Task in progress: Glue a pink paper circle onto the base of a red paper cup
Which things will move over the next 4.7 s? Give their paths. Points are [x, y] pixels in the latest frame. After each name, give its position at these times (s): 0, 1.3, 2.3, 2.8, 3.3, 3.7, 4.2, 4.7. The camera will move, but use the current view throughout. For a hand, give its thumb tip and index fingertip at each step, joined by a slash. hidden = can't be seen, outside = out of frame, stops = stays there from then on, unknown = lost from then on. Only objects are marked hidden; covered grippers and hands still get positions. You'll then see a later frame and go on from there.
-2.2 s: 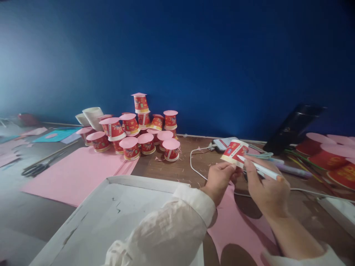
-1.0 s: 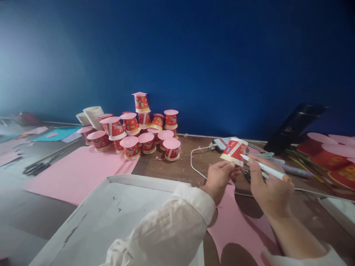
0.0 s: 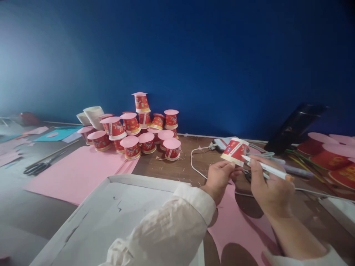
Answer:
red paper cup: [236, 151] [236, 152] [234, 149] [244, 154] [243, 155] [242, 155] [232, 151] [231, 150]
white marker with orange end: [267, 168] [266, 169] [270, 169] [266, 169] [262, 169] [260, 169] [270, 167] [265, 169]
left hand: [240, 161]/[240, 165] [240, 161]/[239, 165] [232, 159]/[233, 161] [239, 161]/[238, 165] [246, 164]/[249, 165] [246, 164]/[251, 163] [232, 158]/[232, 160] [234, 157]/[234, 161]
right hand: [253, 161]/[249, 157] [251, 163]/[248, 156] [259, 159]/[257, 153] unknown

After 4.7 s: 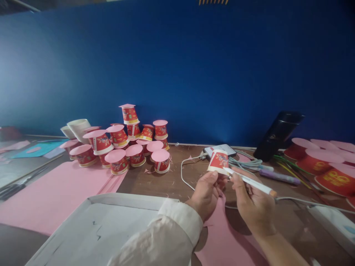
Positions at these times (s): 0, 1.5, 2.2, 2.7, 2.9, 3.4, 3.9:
white marker with orange end: [251, 182] [240, 181] [239, 181] [251, 181] [244, 180] stops
left hand: [221, 169]/[222, 172] [227, 176]/[226, 186] [226, 179]/[225, 191] [229, 177]/[225, 189] stops
right hand: [235, 176]/[230, 169] [228, 177]/[224, 171] [227, 177]/[223, 172] [235, 175]/[232, 170] [231, 176]/[228, 173] stops

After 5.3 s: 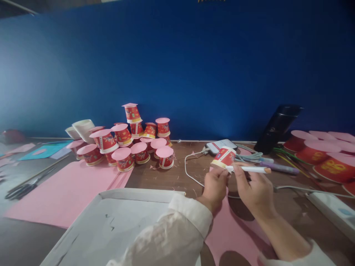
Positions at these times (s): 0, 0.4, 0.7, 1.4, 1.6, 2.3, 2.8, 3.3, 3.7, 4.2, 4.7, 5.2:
left hand: [230, 169]/[228, 180] [231, 168]/[229, 179] [229, 167]/[228, 177] [230, 166]/[230, 177] [232, 167]/[232, 177] [231, 168]/[231, 178] [229, 166]/[229, 175] [232, 167]/[230, 176] [233, 167]/[231, 177] [231, 167]/[231, 176] [229, 165]/[229, 174] [228, 165]/[230, 171]

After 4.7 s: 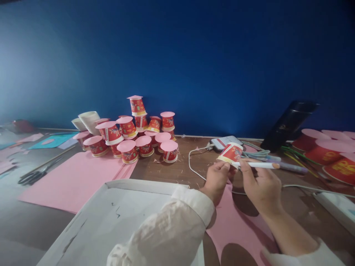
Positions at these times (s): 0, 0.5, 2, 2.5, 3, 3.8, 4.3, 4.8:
white marker with orange end: [255, 164] [256, 165] [255, 164] [268, 166] [255, 165] [254, 166] [255, 165] [265, 167]
left hand: [235, 160]/[234, 169] [234, 160]/[235, 167] [234, 160]/[234, 166] [230, 159]/[230, 161] [231, 159]/[232, 161] [233, 160]/[235, 166] [233, 159]/[234, 166] [230, 159]/[229, 164]
right hand: [242, 162]/[241, 159] [242, 162]/[241, 159] [242, 162]/[240, 159] [251, 161]/[246, 158] [242, 162]/[240, 160] [240, 162]/[238, 159] [241, 163]/[239, 159] [247, 161]/[244, 158]

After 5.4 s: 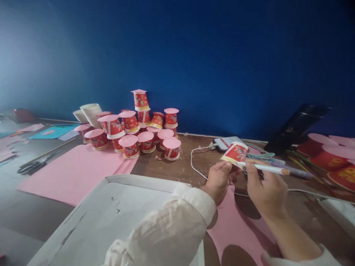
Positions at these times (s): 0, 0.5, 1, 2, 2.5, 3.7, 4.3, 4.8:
red paper cup: [235, 154] [236, 154] [238, 154] [239, 156] stops

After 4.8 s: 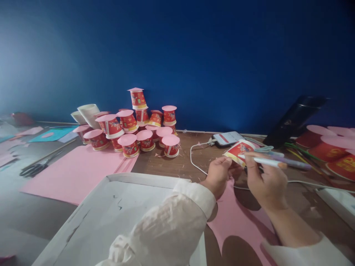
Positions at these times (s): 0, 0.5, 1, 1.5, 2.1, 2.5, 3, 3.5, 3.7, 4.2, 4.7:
red paper cup: [239, 151] [240, 151] [239, 152] [239, 152] [238, 152] [239, 152] [234, 146] [235, 147] [236, 147] [237, 147] [232, 144]
left hand: [238, 154]/[236, 162] [237, 153]/[236, 162] [237, 154]/[237, 160] [236, 153]/[235, 161] [235, 153]/[235, 159] [236, 153]/[236, 160] [238, 154]/[240, 159] [240, 158]/[238, 168] [240, 161]/[237, 171] [235, 162]/[237, 173] [233, 157]/[235, 168]

